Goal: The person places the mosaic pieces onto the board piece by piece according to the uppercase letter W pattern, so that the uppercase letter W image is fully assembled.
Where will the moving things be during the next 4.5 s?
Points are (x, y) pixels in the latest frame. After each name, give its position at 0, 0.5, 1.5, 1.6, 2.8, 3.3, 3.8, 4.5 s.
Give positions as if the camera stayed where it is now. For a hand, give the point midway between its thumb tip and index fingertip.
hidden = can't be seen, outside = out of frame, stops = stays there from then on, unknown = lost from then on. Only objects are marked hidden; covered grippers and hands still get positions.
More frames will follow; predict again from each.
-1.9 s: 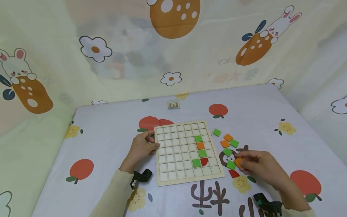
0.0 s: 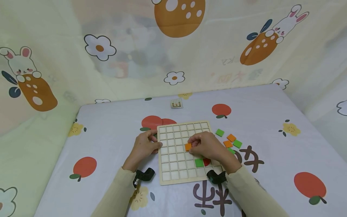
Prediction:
green square tile: (232, 151) (232, 151) (232, 151) (231, 151) (229, 152) (225, 154) (220, 151) (203, 151)
right hand: (194, 147) (194, 147) (197, 144) (199, 143) (232, 153) (227, 151) (225, 149) (209, 150)

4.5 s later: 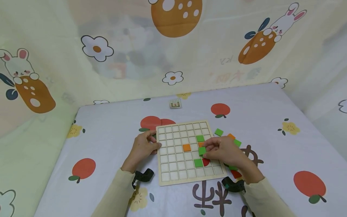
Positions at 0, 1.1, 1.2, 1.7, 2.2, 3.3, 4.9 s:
green square tile: (202, 151) (188, 154) stops
right hand: (208, 150) (194, 154) (194, 154) (194, 155) (194, 154) (195, 151) (227, 147)

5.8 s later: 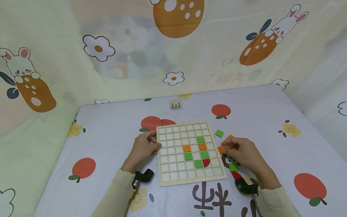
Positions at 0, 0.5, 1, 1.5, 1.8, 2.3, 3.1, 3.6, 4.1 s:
orange square tile: (221, 150) (221, 149) (210, 152) (197, 159) (194, 162) (191, 164) stops
right hand: (227, 147) (225, 149) (214, 152) (203, 160) (199, 162) (197, 164) (197, 164) (200, 159) (230, 159)

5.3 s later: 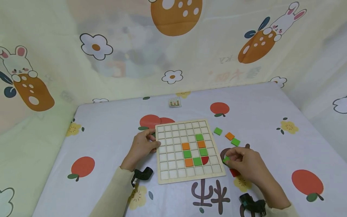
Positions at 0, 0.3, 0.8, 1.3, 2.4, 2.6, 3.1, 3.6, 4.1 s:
green square tile: (226, 160) (226, 159) (227, 159) (225, 157) (187, 161) (184, 162) (180, 163) stops
right hand: (229, 157) (228, 156) (229, 157) (228, 156) (193, 161) (190, 161) (188, 162) stops

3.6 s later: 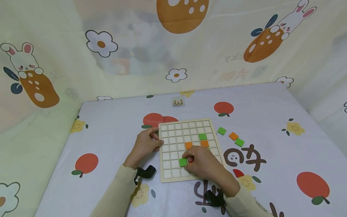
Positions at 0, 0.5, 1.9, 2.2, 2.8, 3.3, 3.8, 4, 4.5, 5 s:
red quarter-circle tile: (238, 173) (238, 173) (238, 173) (239, 172) (237, 171) (235, 171) (232, 169) (226, 166) (197, 161) (179, 160)
right hand: (191, 162) (191, 161) (238, 170) (239, 171) (236, 168) (237, 171) (237, 167) (231, 163) (204, 158) (187, 158)

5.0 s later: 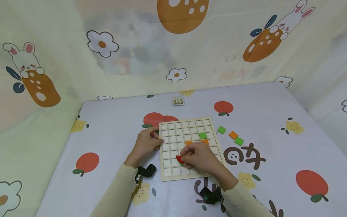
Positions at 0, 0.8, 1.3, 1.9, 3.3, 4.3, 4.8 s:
right hand: (187, 157) (182, 158) (182, 159) (183, 158) (219, 132) (225, 129) (224, 130)

